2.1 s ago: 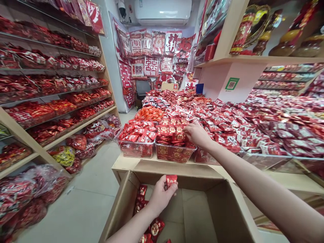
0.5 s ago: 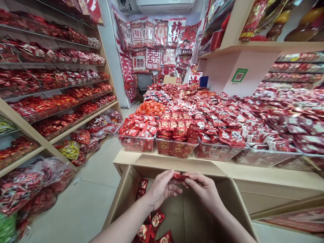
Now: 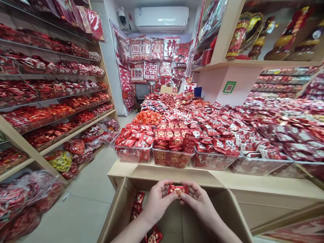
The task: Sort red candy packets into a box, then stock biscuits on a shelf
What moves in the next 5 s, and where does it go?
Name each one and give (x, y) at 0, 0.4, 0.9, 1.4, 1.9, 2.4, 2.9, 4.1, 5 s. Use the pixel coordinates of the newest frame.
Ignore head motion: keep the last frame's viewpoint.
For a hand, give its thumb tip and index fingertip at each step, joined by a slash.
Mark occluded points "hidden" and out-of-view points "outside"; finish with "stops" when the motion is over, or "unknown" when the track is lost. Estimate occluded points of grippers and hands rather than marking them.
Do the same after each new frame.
red and gold candy packet: (178, 191) (179, 192) (177, 195) (180, 196) (181, 192) (171, 143) (161, 145) (162, 143) (166, 142)
left hand: (177, 194)/(174, 183) (176, 191)/(175, 188) (172, 186)/(175, 189) (177, 190)/(177, 187) (176, 192)/(174, 193) (175, 194)/(174, 192) (178, 206)/(180, 203) (161, 146)/(163, 141) (161, 142)/(162, 139)
right hand: (182, 194)/(181, 184) (183, 194)/(181, 184) (185, 191)/(181, 190) (184, 191)/(182, 190) (179, 197)/(179, 192) (174, 151)/(175, 144) (164, 144)/(163, 142) (162, 141)/(162, 141) (174, 140)/(172, 140)

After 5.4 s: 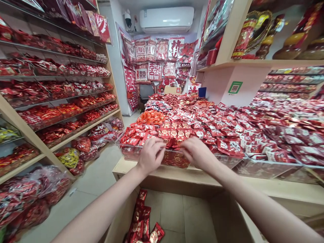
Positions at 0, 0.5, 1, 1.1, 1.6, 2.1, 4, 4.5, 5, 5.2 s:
red and gold candy packet: hidden hidden (161, 221) (169, 206) (189, 180) (183, 185) hidden hidden hidden hidden
red and gold candy packet: hidden hidden hidden hidden hidden hidden hidden hidden (173, 215) (176, 203)
left hand: (165, 154)/(168, 150) outside/(153, 219) (157, 237)/(161, 223) (174, 221)/(175, 209) (186, 178)/(189, 181) (188, 190)/(186, 180) (194, 142)/(193, 143) unknown
right hand: (181, 153)/(179, 153) outside/(165, 232) (165, 227)/(165, 229) (172, 196)/(173, 201) (195, 171)/(194, 175) (188, 179)/(188, 184) (185, 195)/(182, 197) unknown

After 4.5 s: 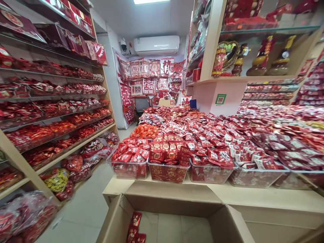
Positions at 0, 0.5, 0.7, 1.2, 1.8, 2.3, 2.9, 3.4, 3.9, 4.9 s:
red and gold candy packet: hidden (169, 242) (170, 227) (181, 203) (171, 199) (179, 207) (179, 201) (178, 206) (155, 135) hidden

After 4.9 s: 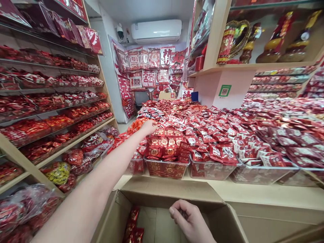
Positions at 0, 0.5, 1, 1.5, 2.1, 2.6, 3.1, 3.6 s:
red and gold candy packet: hidden hidden (160, 150) (177, 191) (174, 200) (181, 200) (176, 194) (158, 151)
left hand: (158, 127)/(156, 128) (158, 149)/(160, 145) (162, 153)/(161, 151) (182, 187)/(180, 174) (178, 189)/(175, 180) (177, 185)/(178, 190) (184, 201)/(185, 198) (159, 151)/(162, 148)
right hand: (170, 208)/(173, 219) (169, 213)/(170, 223) (169, 214)/(169, 224) (186, 193)/(183, 188) (184, 196)/(181, 203) (187, 193)/(185, 200) (183, 197)/(181, 198) (179, 198)/(180, 203)

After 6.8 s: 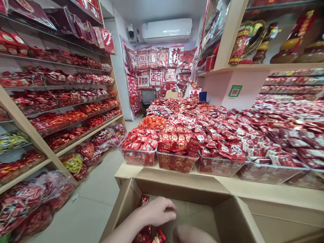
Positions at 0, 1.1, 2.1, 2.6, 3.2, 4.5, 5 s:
red and gold candy packet: hidden (180, 194) (181, 186) (181, 191) (167, 134) hidden hidden
left hand: (174, 219)/(177, 212) (181, 190)/(181, 191) (179, 183)/(178, 173) (181, 188)/(178, 180) (169, 131)/(168, 126) unknown

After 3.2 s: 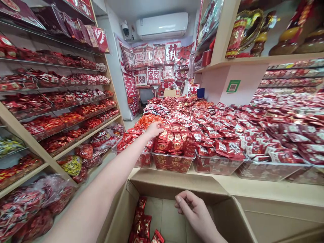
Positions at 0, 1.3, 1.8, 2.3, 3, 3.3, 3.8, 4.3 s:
red and gold candy packet: hidden hidden hidden hidden (171, 199) (175, 195) stops

